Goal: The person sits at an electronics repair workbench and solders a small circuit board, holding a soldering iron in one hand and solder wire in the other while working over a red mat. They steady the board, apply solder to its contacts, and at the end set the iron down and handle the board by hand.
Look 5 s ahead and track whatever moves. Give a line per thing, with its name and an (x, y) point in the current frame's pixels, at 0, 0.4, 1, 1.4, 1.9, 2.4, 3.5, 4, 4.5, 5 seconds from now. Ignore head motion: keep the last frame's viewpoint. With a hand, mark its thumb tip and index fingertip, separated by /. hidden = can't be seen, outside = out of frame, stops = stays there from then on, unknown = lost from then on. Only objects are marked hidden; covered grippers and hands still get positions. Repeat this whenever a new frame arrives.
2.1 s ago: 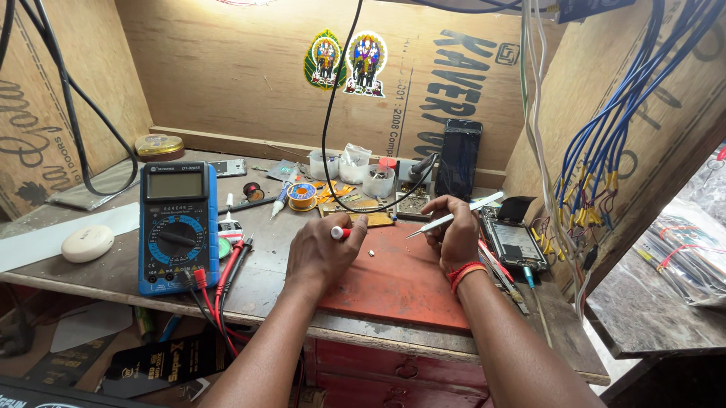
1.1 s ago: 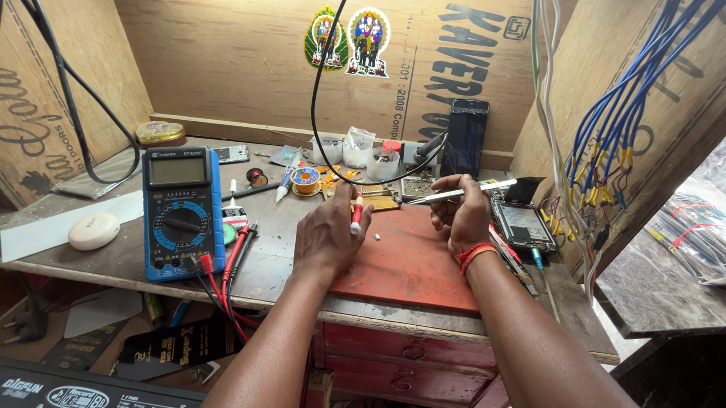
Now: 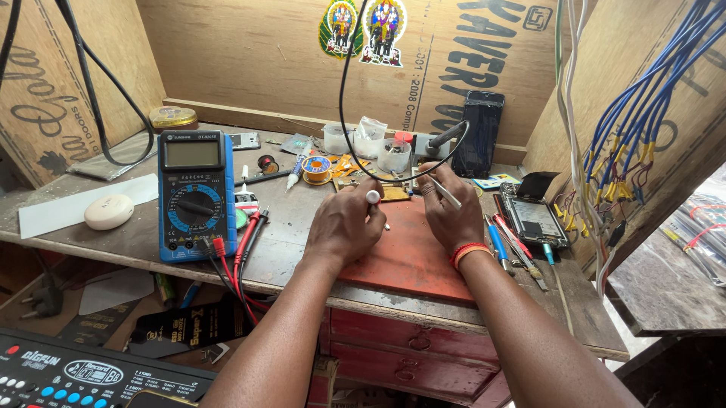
red precision screwdriver with white cap: (373, 198) (378, 204) (378, 220) (374, 229) (376, 229) stops
silver metal tweezers: (441, 189) (438, 195) (423, 217) (412, 225) stops
left hand: (373, 207)/(374, 196) (380, 208)/(382, 199) (376, 211)/(386, 206) (378, 214)/(390, 210) (372, 213)/(386, 210) stops
right hand: (423, 177)/(423, 174) (421, 179)/(422, 174) (414, 196)/(407, 187) (402, 209)/(394, 200) (393, 212)/(389, 208) (397, 216)/(390, 208) (406, 211)/(393, 207) (411, 202)/(399, 193) (412, 200)/(405, 191) (410, 200)/(406, 190)

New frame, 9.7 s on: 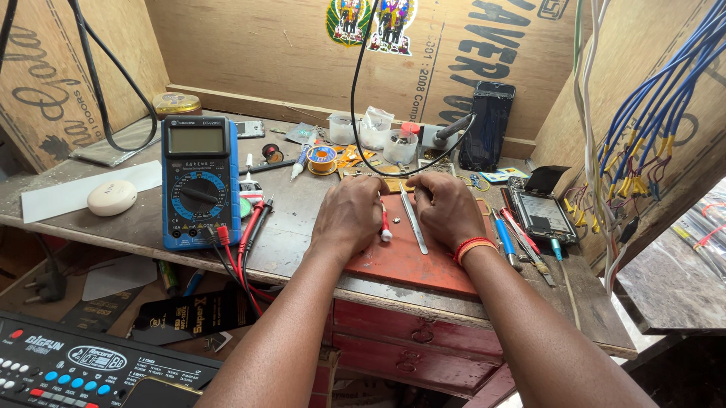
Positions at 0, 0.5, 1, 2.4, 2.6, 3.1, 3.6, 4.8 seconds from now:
right hand: (418, 190)/(411, 185) (418, 190)/(411, 184) (418, 190)/(411, 185) (422, 188)/(415, 182) (421, 186)/(414, 181) (421, 186)/(415, 180) (420, 186)/(417, 181) (419, 204)/(409, 202)

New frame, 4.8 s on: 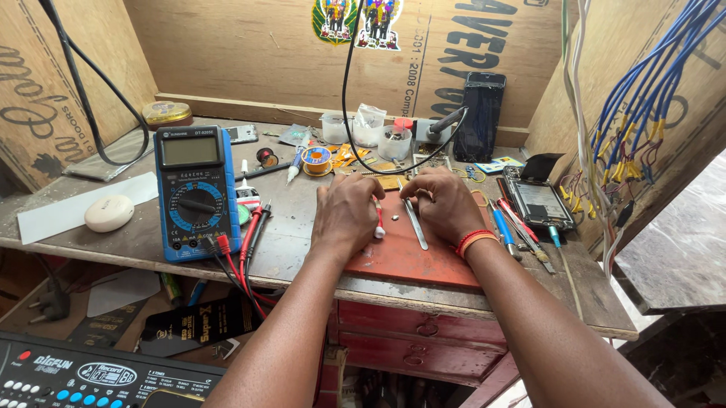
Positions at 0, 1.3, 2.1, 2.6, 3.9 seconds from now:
left hand: (370, 198)/(380, 198) (374, 197)/(377, 184) (376, 197)/(380, 195) stops
right hand: (416, 198)/(406, 197) (424, 192)/(410, 193) (424, 193)/(412, 194) (425, 191)/(411, 192) (441, 165)/(447, 179)

